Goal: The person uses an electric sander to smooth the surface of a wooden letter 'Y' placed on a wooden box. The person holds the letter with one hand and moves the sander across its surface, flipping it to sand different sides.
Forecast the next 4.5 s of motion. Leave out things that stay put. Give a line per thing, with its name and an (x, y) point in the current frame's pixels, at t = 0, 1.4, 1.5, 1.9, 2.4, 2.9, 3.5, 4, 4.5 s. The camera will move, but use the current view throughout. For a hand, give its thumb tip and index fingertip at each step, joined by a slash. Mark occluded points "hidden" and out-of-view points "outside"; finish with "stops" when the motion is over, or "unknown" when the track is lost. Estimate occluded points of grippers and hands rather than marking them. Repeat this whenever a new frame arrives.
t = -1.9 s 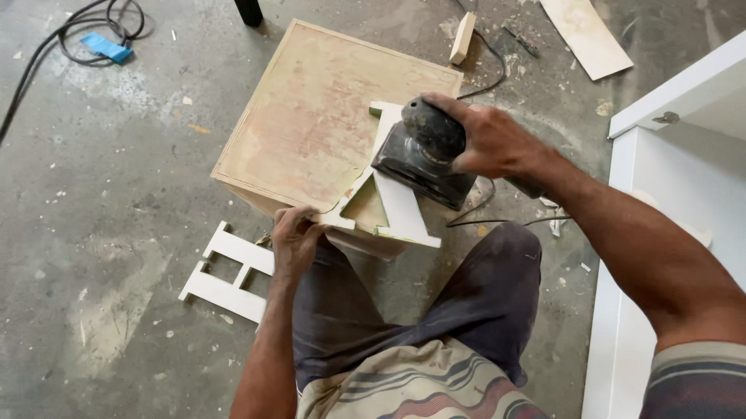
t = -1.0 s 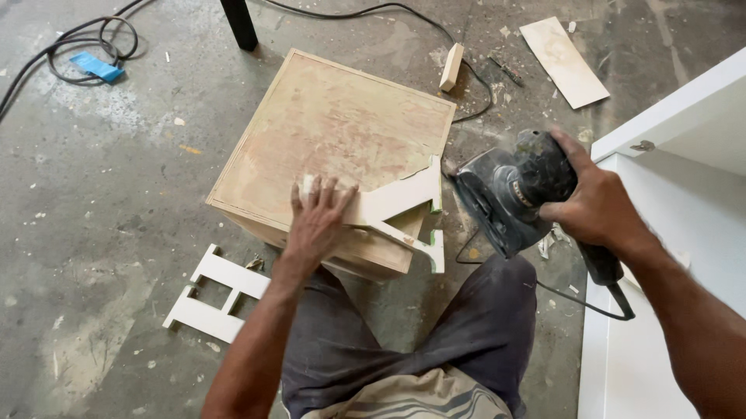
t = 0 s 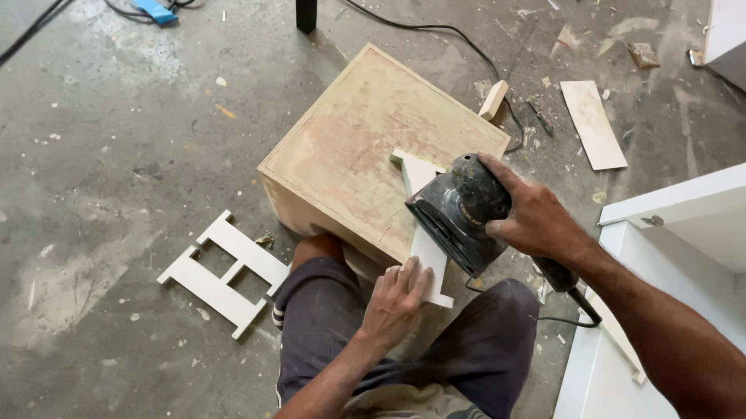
black electric sander: (464, 212) (441, 197) (447, 205) (448, 205) (446, 204) (442, 195) (448, 195) (453, 208) (454, 206)
left hand: (414, 289)/(424, 269) (421, 277)/(422, 268) (420, 278)/(424, 267) (421, 280)/(425, 267) (421, 284)/(427, 270) (422, 281)/(427, 270) (427, 278)/(425, 270) (428, 283)/(428, 271) (431, 285)/(430, 271)
right hand: (485, 230)/(480, 154) (467, 213)/(453, 142) (476, 224)/(458, 152) (479, 222)/(460, 152) (474, 222)/(456, 154) (466, 214)/(450, 144) (480, 213)/(462, 142) (477, 228)/(466, 159) (488, 224)/(465, 157)

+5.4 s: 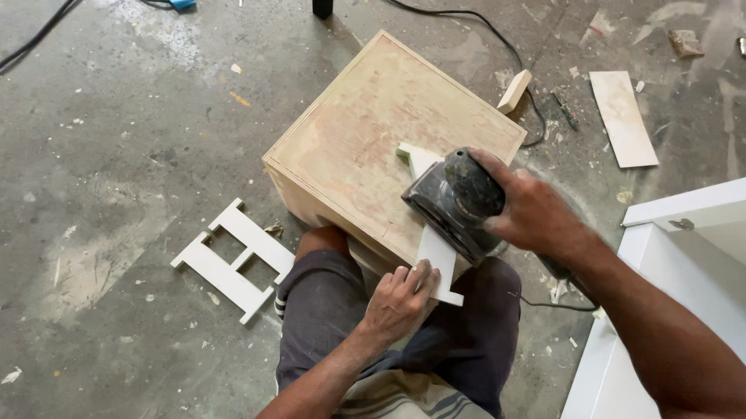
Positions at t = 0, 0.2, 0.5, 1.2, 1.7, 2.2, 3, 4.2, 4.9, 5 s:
black electric sander: (457, 200) (447, 170) (445, 157) (442, 160) (449, 205) (449, 184) (437, 157) (456, 210) (441, 174) (447, 172)
left hand: (433, 287)/(437, 271) (430, 285)/(435, 271) (426, 286)/(433, 273) (426, 283)/(433, 270) (431, 296)/(433, 274) (428, 290)/(432, 273) (418, 280)/(430, 272) (430, 281)/(429, 275) (423, 284)/(428, 274) (422, 285)/(429, 275)
right hand: (488, 225)/(472, 151) (471, 187)/(457, 114) (462, 172)/(449, 98) (469, 172)/(452, 93) (478, 224)/(461, 150) (474, 203)/(457, 129) (463, 167)/(445, 90) (487, 233)/(468, 158) (461, 191)/(444, 117) (472, 189)/(455, 114)

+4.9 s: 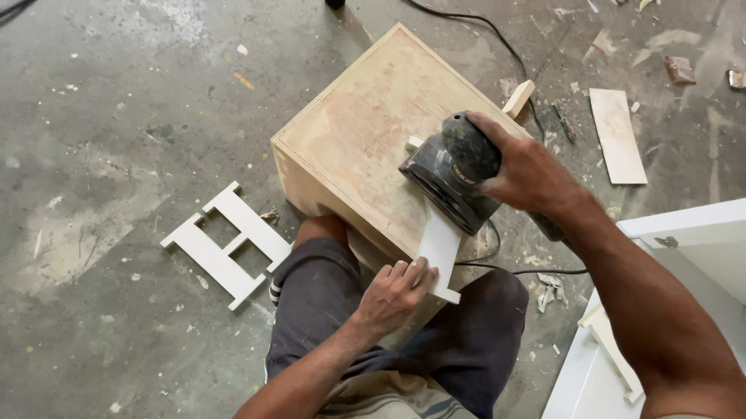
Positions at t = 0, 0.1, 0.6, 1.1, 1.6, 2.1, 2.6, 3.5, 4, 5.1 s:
black electric sander: (456, 170) (461, 168) (600, 240) (611, 269) (546, 221) (527, 225) (524, 230) (501, 206) (496, 200) (493, 198)
white wooden letter Y: (441, 229) (441, 229) (440, 228) (436, 230) (446, 227) (406, 228) (392, 189) stops
left hand: (426, 279)/(432, 270) (426, 280)/(432, 271) (437, 241)/(425, 198) (460, 205)/(425, 177) (465, 300)/(448, 238) (362, 240)/(395, 207) (364, 159)/(391, 148) (384, 143)/(375, 121) stops
right hand: (475, 188)/(464, 113) (486, 188)/(475, 111) (626, 279)/(680, 208) (626, 309)/(683, 250) (573, 260)/(585, 179) (560, 246)/(552, 183) (562, 256)/(548, 189) (540, 222)/(521, 163) (539, 216)/(512, 157) (527, 210)/(509, 151)

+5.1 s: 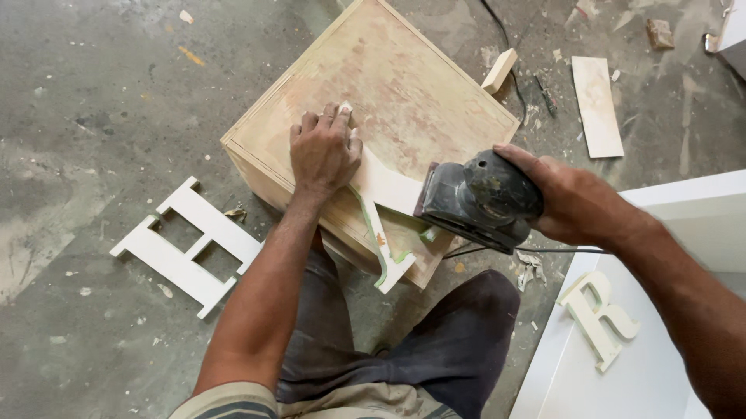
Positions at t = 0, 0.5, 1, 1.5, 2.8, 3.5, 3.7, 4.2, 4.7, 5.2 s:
black electric sander: (480, 200) (482, 203) (491, 207) (492, 210) (468, 208) (508, 237) (546, 258) (508, 233) (503, 235) (502, 232)
left hand: (353, 136)/(345, 109) (353, 135)/(345, 111) (354, 136)/(345, 111) (353, 133)/(344, 110) (350, 134)/(344, 111) (351, 134)/(345, 110) (353, 134)/(345, 110) (361, 133)/(352, 128) stops
right hand: (517, 213)/(499, 148) (521, 219)/(501, 152) (532, 224)/(512, 158) (535, 229)/(513, 164) (508, 222)/(486, 156) (548, 259)/(540, 192) (596, 290)/(581, 217) (549, 257)/(537, 194) (548, 251)/(522, 199) (545, 251)/(527, 197)

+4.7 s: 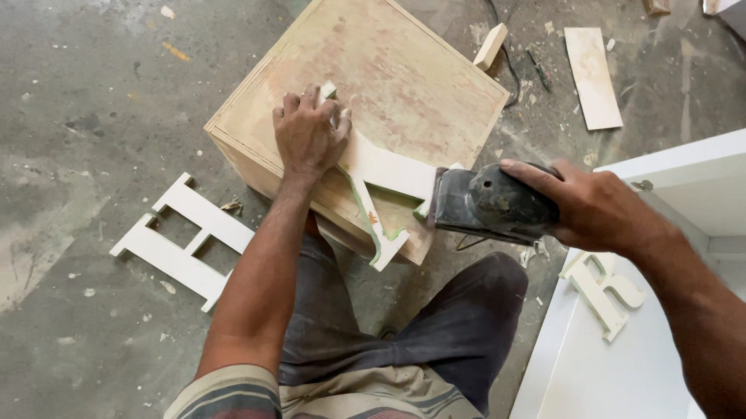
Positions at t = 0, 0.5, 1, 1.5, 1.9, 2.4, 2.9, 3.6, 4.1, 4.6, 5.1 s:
black electric sander: (494, 204) (493, 200) (484, 201) (486, 206) (487, 215) (484, 210) (488, 200) (479, 198) (480, 201) (474, 211) (466, 214)
right hand: (540, 216)/(510, 164) (538, 216)/(515, 162) (538, 216)/(509, 161) (538, 224)/(511, 169) (540, 231)/(511, 176) (535, 222)/(510, 169) (535, 218)/(519, 159) (528, 220)/(512, 157) (520, 224)/(521, 155) (518, 238)/(518, 162) (501, 245)/(511, 160)

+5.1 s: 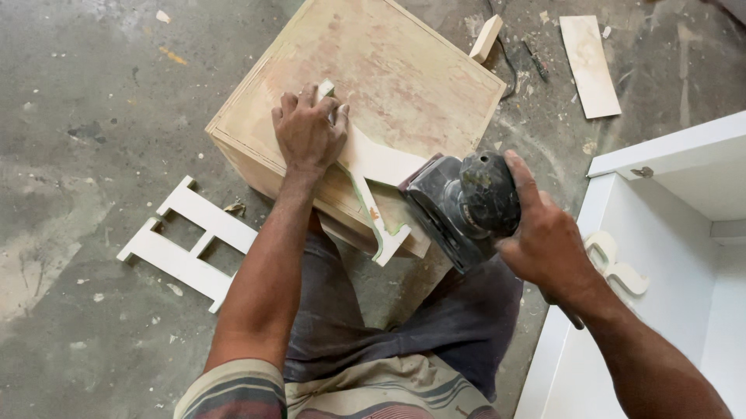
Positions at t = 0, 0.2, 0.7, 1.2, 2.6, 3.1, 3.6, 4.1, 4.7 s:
black electric sander: (465, 207) (458, 200) (447, 173) (446, 172) (434, 180) (535, 157) (570, 196) (541, 149) (451, 106)
white wooden letter Y: (361, 159) (363, 158) (362, 158) (361, 159) (360, 158) (362, 159) (394, 200) (371, 197) (376, 195)
left hand: (346, 108)/(337, 107) (346, 108)/(337, 108) (346, 106)/(338, 107) (345, 106)/(338, 107) (341, 104)/(336, 107) (339, 102)/(331, 99) (384, 209)/(340, 164) (366, 221)/(363, 177) (391, 223)/(391, 183)
right hand: (500, 236)/(508, 153) (495, 229)/(502, 144) (486, 200)/(489, 111) (484, 203)/(498, 115) (465, 212)/(487, 123) (538, 201)/(611, 113) (570, 234)/(652, 166) (542, 178)/(636, 98) (480, 135)/(511, 42)

